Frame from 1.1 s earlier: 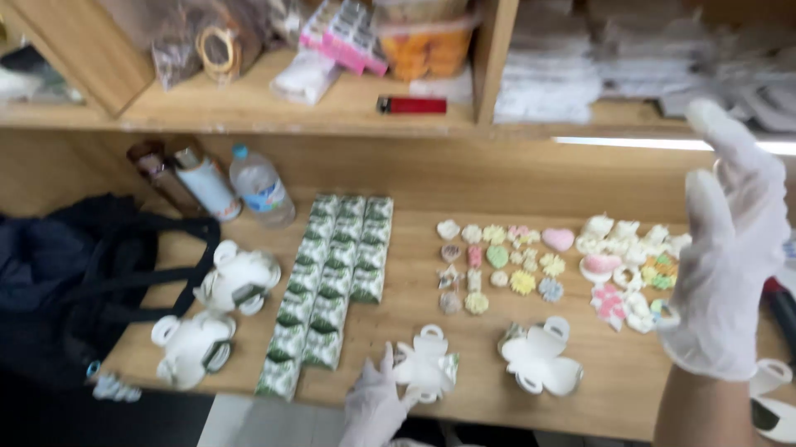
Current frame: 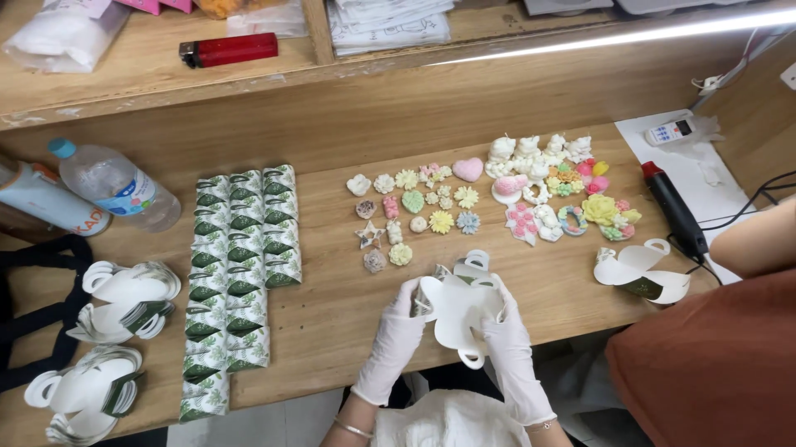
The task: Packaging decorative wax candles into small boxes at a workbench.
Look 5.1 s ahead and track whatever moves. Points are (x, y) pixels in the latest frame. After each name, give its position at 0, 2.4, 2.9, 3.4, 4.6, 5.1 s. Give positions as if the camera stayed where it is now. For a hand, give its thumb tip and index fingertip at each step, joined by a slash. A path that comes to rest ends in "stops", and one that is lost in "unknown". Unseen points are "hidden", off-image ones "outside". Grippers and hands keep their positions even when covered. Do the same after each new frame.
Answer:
stack of unfolded white box blanks: (460, 309) hidden hidden (379, 310) (358, 311) (343, 314)

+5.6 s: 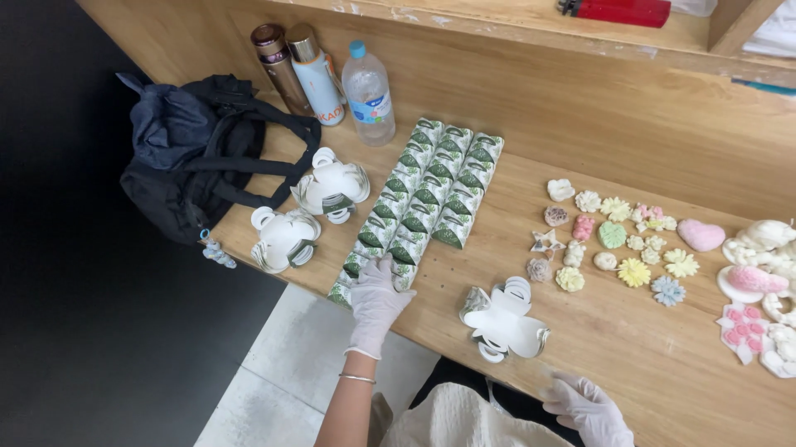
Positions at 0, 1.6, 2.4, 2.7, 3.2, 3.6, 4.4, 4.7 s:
green leaf-patterned gift box: (399, 273) (603, 375) (552, 359) (566, 364) (570, 354) (573, 345) (582, 360) (595, 363)
left hand: (412, 294)/(386, 253) (587, 392)/(582, 350) unknown
right hand: (560, 382)/(554, 377) (575, 385)/(618, 339) (580, 373)/(580, 342) (588, 388)/(592, 367) (618, 376)/(613, 364) (627, 371)/(619, 363) (632, 388)/(635, 379) (635, 378)/(662, 359)

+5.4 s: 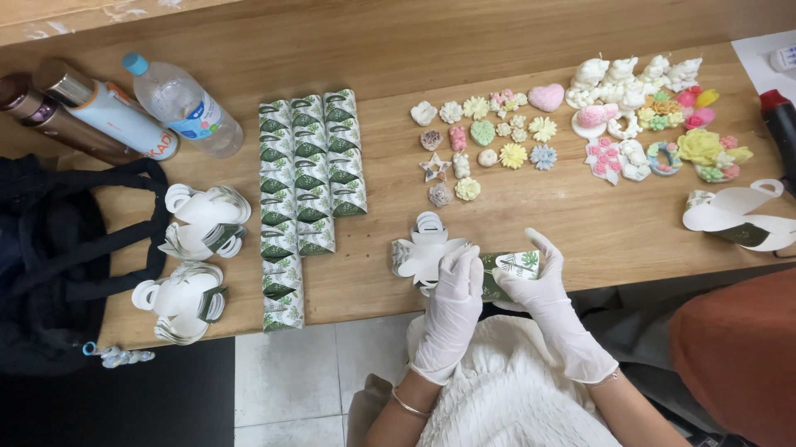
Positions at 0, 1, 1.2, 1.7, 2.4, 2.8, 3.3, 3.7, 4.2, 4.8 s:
green leaf-patterned gift box: (507, 274) (517, 261) (519, 260) (530, 264) (509, 262) (520, 249) (538, 221) stops
printed translucent plastic pouch: hidden (504, 257) (504, 256) (500, 259) (463, 254) (462, 255) (464, 264) (485, 267) (483, 274) (480, 286)
left hand: (479, 267)/(476, 250) (526, 321)/(526, 308) (520, 335)/(516, 319) (514, 296)/(514, 243) (461, 257)/(461, 237) (444, 258)/(450, 235) (477, 273)/(465, 243) (485, 282)/(486, 251) (479, 271)/(481, 254) (472, 295)/(474, 273)
right hand: (502, 275)/(530, 237) (525, 270)/(529, 241) (528, 267)/(530, 246) (517, 279)/(525, 252) (521, 260)/(518, 251) (538, 240)/(543, 236) (482, 260)/(486, 204) (501, 236)/(498, 241) (477, 276)/(480, 217) (516, 243)/(510, 253)

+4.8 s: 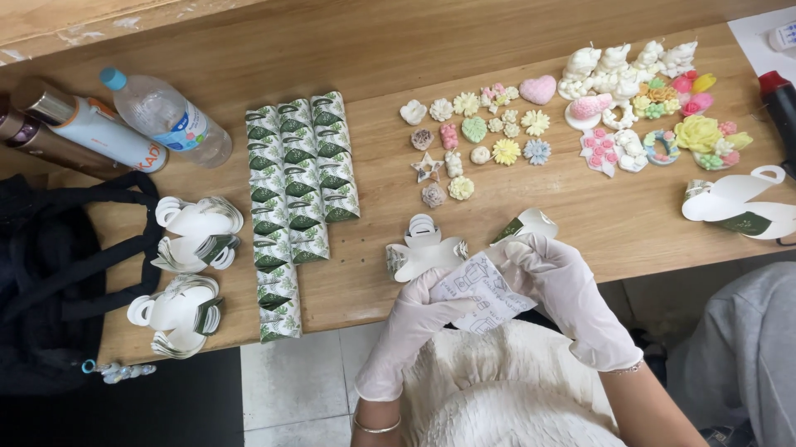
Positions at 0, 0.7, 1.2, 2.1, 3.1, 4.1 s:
printed translucent plastic pouch: (480, 294) (461, 281) (440, 275) (431, 298) (423, 269) (471, 284)
white molded wax candle: hidden (441, 275) (415, 268) (442, 298) (505, 260) hidden
left hand: (472, 305)/(474, 281) (418, 256)/(435, 216) (404, 292)/(382, 211) (458, 329)/(395, 241) (400, 283)/(392, 255) (460, 286)/(436, 234)
right hand: (515, 248)/(509, 258) (518, 296)/(499, 281) (481, 291)/(468, 271) (473, 323)/(449, 293) (520, 265)/(510, 248) (517, 264)/(509, 283)

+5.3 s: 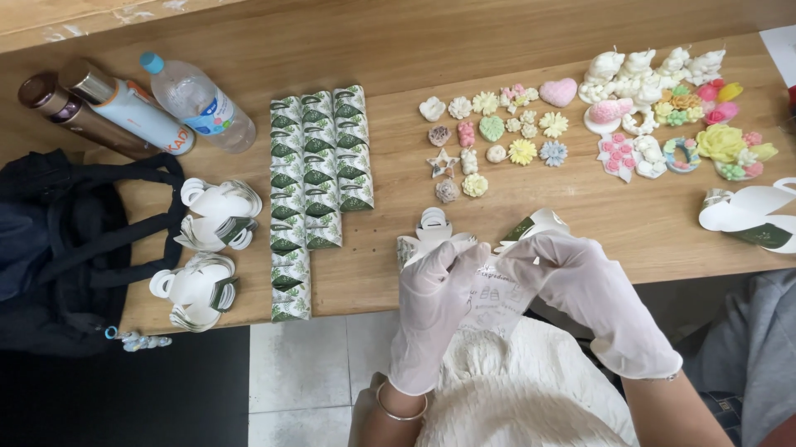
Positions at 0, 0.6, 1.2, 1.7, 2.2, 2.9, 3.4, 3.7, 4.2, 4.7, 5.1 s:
printed translucent plastic pouch: (493, 291) (477, 251) (472, 229) (501, 192) (522, 107) outside outside outside outside hidden hidden
white molded wax candle: hidden hidden hidden hidden hidden hidden hidden hidden outside (748, 89) (597, 157)
left hand: (483, 252)/(480, 249) (433, 214)/(439, 217) (434, 188)/(439, 187) (471, 137)/(471, 132) (481, 34)/(477, 35) (481, 103)/(489, 98) (507, 146)/(507, 135) (575, 133)/(577, 121) outside (782, 129)/(733, 54) (622, 178)/(586, 129)
right hand: (509, 266)/(511, 264) (504, 282)/(490, 261) (514, 244)/(504, 241) (547, 177)/(536, 148) (571, 63)/outside outside unknown

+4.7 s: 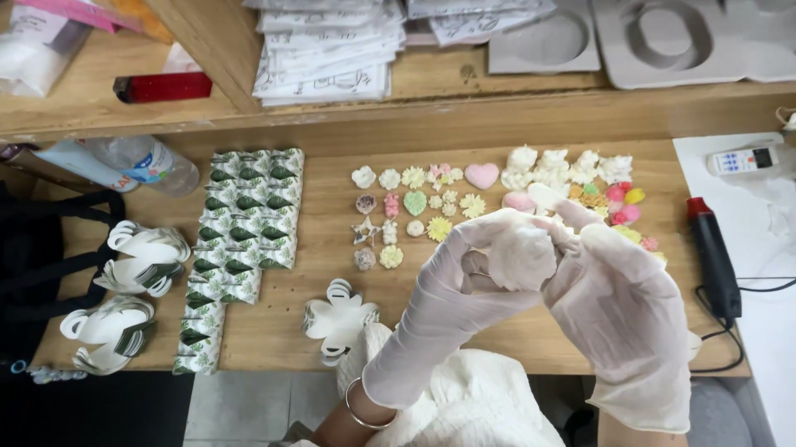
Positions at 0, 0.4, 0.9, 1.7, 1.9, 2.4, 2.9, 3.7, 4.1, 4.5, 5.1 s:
white molded wax candle: (521, 256) (426, 278) (392, 274) (412, 266) (401, 269) (392, 272) (411, 263) (429, 253) (395, 270) (378, 278) (373, 274)
left hand: (535, 303)/(511, 222) (434, 306)/(421, 249) (406, 302)/(393, 252) (401, 313)/(380, 236) (401, 296)/(386, 241) (387, 268)/(383, 258) (392, 316)/(385, 311) (336, 306)/(331, 289) (389, 300)/(365, 250) (360, 280)/(365, 262) (372, 297)/(357, 244)
right hand: (603, 232)/(561, 200) (446, 285)/(447, 249) (409, 281)/(406, 264) (429, 266)/(418, 251) (428, 269)/(421, 261) (414, 268)/(400, 250) (419, 307)/(406, 302) (438, 249)/(423, 240) (405, 265)/(389, 269) (408, 273)/(381, 282) (382, 290)/(391, 259)

